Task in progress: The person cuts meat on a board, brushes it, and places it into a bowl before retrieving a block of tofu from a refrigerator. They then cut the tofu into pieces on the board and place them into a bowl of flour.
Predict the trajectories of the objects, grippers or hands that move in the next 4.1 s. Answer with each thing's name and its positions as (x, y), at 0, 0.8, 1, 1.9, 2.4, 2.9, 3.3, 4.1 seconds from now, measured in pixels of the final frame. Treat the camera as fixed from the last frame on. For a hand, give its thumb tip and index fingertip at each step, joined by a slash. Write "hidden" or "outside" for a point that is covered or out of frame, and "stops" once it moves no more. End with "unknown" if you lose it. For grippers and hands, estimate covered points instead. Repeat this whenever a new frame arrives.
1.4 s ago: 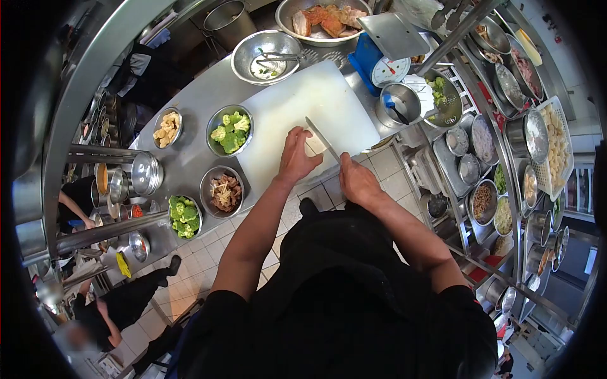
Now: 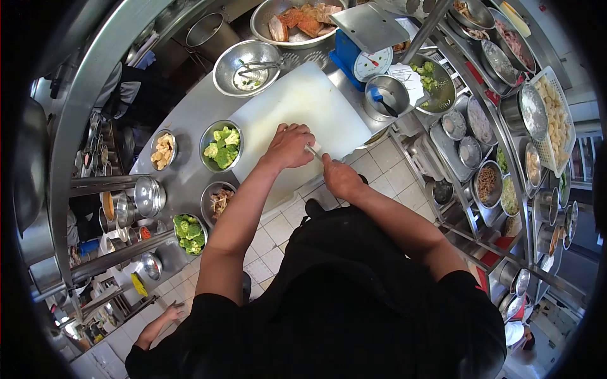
cleaver with red handle: (314, 152) (342, 135) (339, 140) (320, 107) stops
white tofu pieces: (309, 148) (312, 148) (310, 149) (309, 148) (308, 148) (309, 147) (313, 154) (349, 209)
steel bowl of flour: (533, 112) (533, 112) (533, 112) (531, 111) (542, 121) (424, 175) (334, 186) (343, 198)
left hand: (307, 155)/(311, 147) (315, 163)/(316, 127) (311, 164)/(311, 136) (309, 163)/(310, 140) (306, 162)/(309, 139) (308, 162)/(309, 138) (308, 169)/(315, 148) (341, 215)/(357, 198)
right hand: (331, 170)/(330, 164) (354, 159)/(356, 160) (355, 167)/(353, 163) (536, 133)/(533, 137) (543, 145)/(540, 140) (440, 192)/(437, 185) (352, 190)/(351, 188) (359, 205)/(357, 200)

